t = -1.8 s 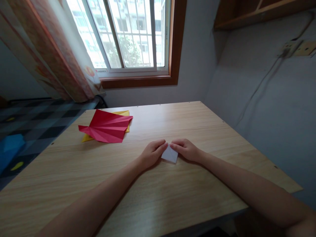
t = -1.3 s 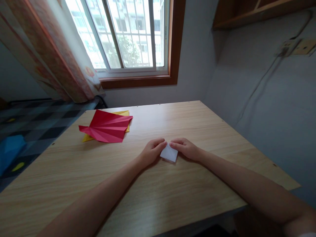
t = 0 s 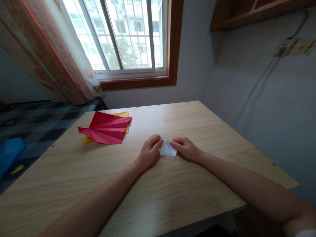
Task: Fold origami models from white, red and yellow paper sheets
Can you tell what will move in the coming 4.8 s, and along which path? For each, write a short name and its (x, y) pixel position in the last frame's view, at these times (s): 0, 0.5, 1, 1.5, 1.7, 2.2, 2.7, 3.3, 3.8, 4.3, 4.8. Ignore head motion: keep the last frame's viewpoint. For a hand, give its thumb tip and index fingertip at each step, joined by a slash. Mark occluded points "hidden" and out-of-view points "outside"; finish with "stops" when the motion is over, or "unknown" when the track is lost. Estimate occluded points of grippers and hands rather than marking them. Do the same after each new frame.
white origami paper boat: (168, 149) (169, 143) (166, 136) (165, 133) (165, 134) (167, 140) (164, 141) (165, 142) stops
left hand: (164, 140)/(159, 148) (160, 138)/(159, 145) (153, 133)/(154, 138) (150, 129)/(149, 135) (152, 130)/(151, 136) (161, 137)/(157, 132) (157, 144)/(162, 137) (159, 143)/(162, 140) (159, 143)/(163, 142) (161, 145)/(166, 144) (161, 145)/(165, 144)
right hand: (169, 143)/(177, 151) (173, 135)/(174, 142) (176, 132)/(177, 137) (177, 130)/(178, 135) (178, 130)/(178, 134) (175, 135)/(175, 141) (174, 139)/(171, 140) (170, 146)/(169, 139) (172, 143)/(170, 143) stops

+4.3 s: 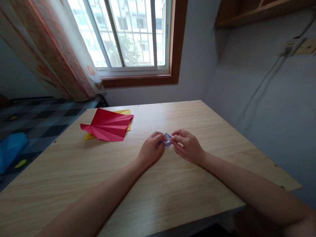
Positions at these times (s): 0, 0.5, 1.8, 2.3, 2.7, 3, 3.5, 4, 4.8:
white origami paper boat: (167, 140) (168, 142) (169, 143) (167, 146) (167, 146) (168, 146) (168, 147) (171, 144) (171, 144)
left hand: (162, 143)/(167, 142) (163, 144)/(167, 143) (165, 143)/(170, 141) (165, 143)/(164, 146) (164, 144)/(164, 146) (166, 144)/(166, 146) (163, 145)/(165, 147) (169, 144)/(170, 142) (167, 148)/(167, 146)

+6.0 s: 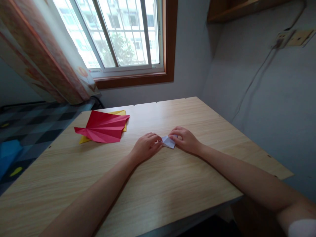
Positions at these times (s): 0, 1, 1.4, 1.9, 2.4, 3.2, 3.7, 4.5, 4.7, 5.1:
white origami paper boat: (168, 142) (168, 139) (168, 140) (168, 140) (168, 140) (166, 139) (166, 140) (167, 140) (167, 140) (167, 136)
left hand: (162, 144)/(162, 144) (163, 145)/(160, 142) (164, 146)/(164, 143) (164, 146)/(164, 142) (161, 143)/(160, 142) (157, 141)/(161, 129) (156, 142)/(164, 134) (161, 144)/(167, 137) (161, 144)/(167, 137) (153, 138)/(158, 126)
right hand: (171, 136)/(169, 138) (174, 142)/(178, 142) (175, 142)/(172, 145) (175, 142)/(173, 144) (174, 142)/(176, 141) (174, 139)/(172, 136) (173, 139)/(170, 136) (173, 139)/(168, 137) (173, 139)/(168, 136) (177, 135)/(175, 135)

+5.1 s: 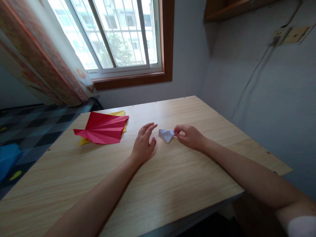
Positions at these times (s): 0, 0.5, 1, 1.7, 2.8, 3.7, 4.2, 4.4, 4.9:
white origami paper boat: (166, 136) (183, 116) (188, 117) (186, 111) stops
red paper sheet: (103, 128) (103, 128) (103, 128) (103, 128) (103, 129) (109, 118) (170, 131) (173, 137) (173, 137)
left hand: (153, 138)/(158, 126) (152, 137)/(157, 127) (152, 138)/(157, 128) (153, 138)/(158, 129) (134, 134)/(129, 130) (131, 128)/(117, 117) (165, 155)/(166, 153) (166, 158)/(161, 161) (171, 155)/(174, 144)
right hand: (177, 134)/(175, 134) (191, 118)/(189, 118) (194, 119)/(193, 115) (192, 114)/(190, 111) (191, 114)/(189, 113) (190, 115)/(189, 113) (189, 114)/(188, 114) (188, 115)/(187, 114) (184, 115)/(183, 115)

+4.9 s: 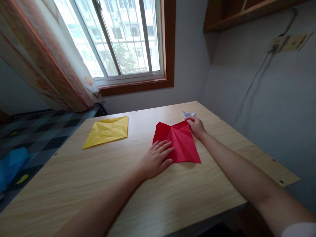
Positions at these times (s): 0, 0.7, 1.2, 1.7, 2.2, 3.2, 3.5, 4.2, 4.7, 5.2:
red paper sheet: (175, 143) (173, 144) (169, 148) (161, 140) (161, 140) (166, 140) (168, 139) (164, 146) (162, 150) (164, 152)
left hand: (173, 161)/(176, 150) (164, 148)/(164, 147) (154, 138)/(155, 139) (147, 134)/(148, 133) (148, 134)/(148, 134) (145, 131)/(150, 134) (154, 136)/(153, 135) (158, 140)/(160, 135) (160, 143)/(160, 137) (162, 145)/(162, 139)
right hand: (186, 120)/(185, 120) (181, 123)/(182, 125) (178, 122)/(178, 124) (171, 135)/(168, 132) (172, 134)/(170, 132) (172, 132)/(171, 132) (169, 132)/(168, 132) (164, 142)/(162, 139) (169, 126)/(164, 134) (168, 131)/(164, 130)

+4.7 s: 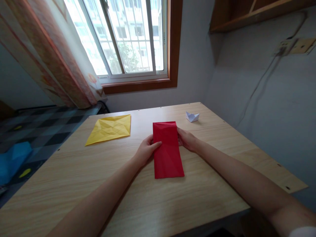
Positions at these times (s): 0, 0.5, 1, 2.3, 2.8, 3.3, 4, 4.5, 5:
red paper sheet: (167, 149) (169, 151) (170, 152) (174, 160) stops
left hand: (163, 142)/(163, 136) (165, 145)/(165, 138) (166, 145)/(166, 138) (158, 136)/(156, 137) (157, 135)/(156, 137) (154, 135)/(154, 142) (153, 132)/(153, 137) (156, 134)/(155, 139) (152, 131)/(152, 137)
right hand: (173, 126)/(167, 134) (172, 131)/(168, 130) (172, 131)/(169, 129) (170, 138)/(165, 136) stops

